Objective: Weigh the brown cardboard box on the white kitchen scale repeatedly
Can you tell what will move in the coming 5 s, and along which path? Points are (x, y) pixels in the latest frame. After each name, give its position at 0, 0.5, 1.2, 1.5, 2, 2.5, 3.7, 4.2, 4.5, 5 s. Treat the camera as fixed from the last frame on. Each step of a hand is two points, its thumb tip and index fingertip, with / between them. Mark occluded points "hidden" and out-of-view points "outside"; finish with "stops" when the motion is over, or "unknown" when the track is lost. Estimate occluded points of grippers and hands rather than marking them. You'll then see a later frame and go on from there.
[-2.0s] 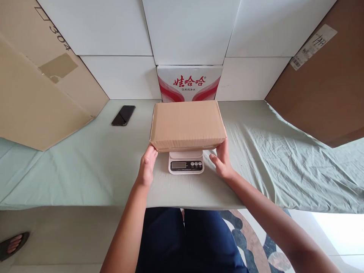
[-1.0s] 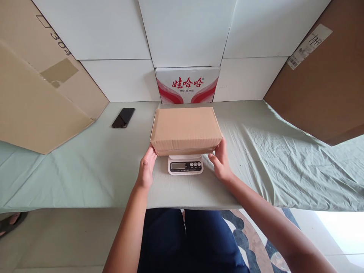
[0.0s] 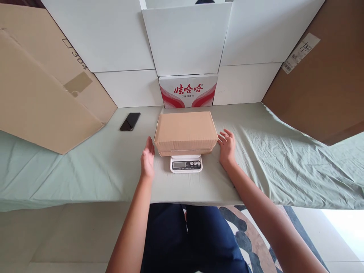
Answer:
left hand: (143, 150)/(150, 136) (143, 150)/(151, 136) (146, 149)/(153, 136) (147, 149)/(153, 136) (149, 149)/(153, 136) (151, 150)/(157, 138) (154, 152)/(160, 140) (155, 152)/(164, 143) (156, 152)/(164, 142) (143, 151)/(148, 136)
right hand: (225, 136)/(223, 131) (222, 136)/(220, 132) (221, 136)/(218, 133) (220, 137)/(218, 134) (219, 136)/(217, 133) (218, 135)/(215, 133) (220, 140)/(217, 131) (208, 147)/(212, 132) (209, 146)/(211, 132) (219, 144)/(223, 129)

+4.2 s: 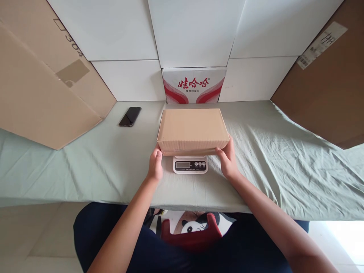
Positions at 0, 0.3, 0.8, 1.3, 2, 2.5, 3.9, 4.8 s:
small brown cardboard box: (193, 131) (193, 131) (192, 131) (196, 129) (188, 113) (189, 113) (189, 113) (192, 123)
left hand: (158, 151)/(166, 141) (158, 151)/(167, 140) (144, 149)/(150, 133) (158, 149)/(167, 138) (161, 118)/(170, 118) (136, 119)/(145, 113) (158, 118)/(169, 117) (159, 149)/(166, 134)
right hand: (217, 147)/(220, 131) (217, 147)/(219, 131) (228, 144)/(232, 128) (219, 147)/(227, 125) (204, 122)/(210, 108) (222, 117)/(235, 105) unknown

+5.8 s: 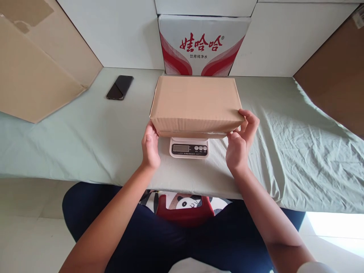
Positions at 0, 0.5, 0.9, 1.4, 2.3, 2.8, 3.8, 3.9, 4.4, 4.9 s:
small brown cardboard box: (196, 106) (197, 107) (197, 106) (197, 107) (191, 87) (191, 89) (194, 87) (193, 87) (196, 80) (194, 103)
left hand: (147, 134)/(160, 115) (147, 134)/(161, 117) (141, 133)/(153, 113) (144, 134)/(158, 114) (156, 93)/(165, 86) (133, 90)/(143, 81) (151, 93)/(164, 92) (152, 93)/(165, 92) (154, 100)/(165, 90) (148, 132)/(160, 113)
right hand: (235, 134)/(239, 110) (234, 135)/(239, 112) (242, 136)/(261, 108) (233, 131)/(244, 106) (212, 99)/(219, 83) (227, 97)/(240, 84) (214, 102)/(218, 85) (212, 103)/(215, 88) (210, 104)/(222, 83) (223, 130)/(228, 110)

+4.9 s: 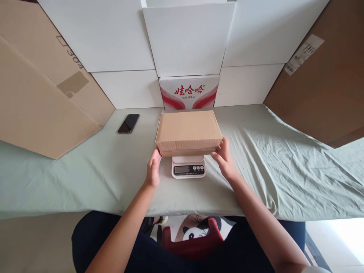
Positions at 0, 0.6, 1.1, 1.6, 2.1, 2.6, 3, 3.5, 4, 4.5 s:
small brown cardboard box: (189, 133) (192, 135) (190, 136) (191, 136) (194, 135) (189, 113) (187, 120) stops
left hand: (155, 158)/(163, 142) (155, 163)/(164, 146) (154, 163)/(163, 147) (152, 165)/(157, 145) (160, 168)/(165, 147) (160, 129)/(167, 121) (158, 129)/(167, 124) stops
right hand: (212, 151)/(214, 136) (214, 152)/(218, 140) (213, 152)/(216, 140) (220, 150)/(225, 137) (216, 151)/(216, 135) (207, 124)/(214, 106) (203, 128)/(211, 113) (202, 129)/(208, 114) (204, 129)/(210, 115) (202, 131)/(205, 115)

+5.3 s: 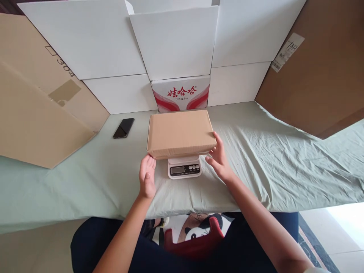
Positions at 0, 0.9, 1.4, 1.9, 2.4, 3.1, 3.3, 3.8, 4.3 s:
small brown cardboard box: (181, 134) (182, 137) (183, 137) (182, 137) (180, 127) (180, 119) stops
left hand: (146, 173)/(151, 153) (147, 171)/(152, 154) (146, 171)/(151, 154) (146, 169)/(149, 151) (146, 157)/(152, 142) (154, 131)/(160, 126) (156, 132)/(160, 125) (156, 130)/(162, 126) (157, 141)/(159, 129)
right hand: (206, 156)/(213, 132) (206, 152)/(211, 133) (208, 151)/(216, 130) (209, 151)/(219, 128) (202, 138)/(208, 119) (194, 126)/(201, 112) (193, 126)/(201, 111) (196, 128)/(200, 115) (202, 134)/(206, 117)

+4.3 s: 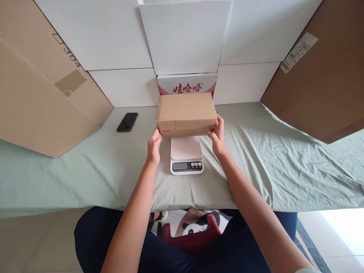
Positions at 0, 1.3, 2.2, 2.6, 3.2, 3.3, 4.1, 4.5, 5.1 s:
small brown cardboard box: (187, 114) (187, 134) (187, 134) (186, 127) (184, 111) (183, 115) (184, 118) (183, 114) (184, 126)
left hand: (161, 137)/(163, 124) (156, 161)/(157, 147) (156, 161)/(154, 145) (157, 152)/(157, 137) (161, 127)/(166, 121) (161, 127)/(165, 123) (163, 128)/(167, 124) (161, 129)/(164, 123) (156, 160)/(158, 145)
right hand: (207, 132)/(211, 115) (211, 146)/(216, 131) (212, 147)/(218, 128) (210, 144)/(218, 121) (201, 123)/(210, 107) (198, 124)/(207, 108) (199, 126)/(207, 112) (201, 125)/(205, 109) (206, 150)/(219, 126)

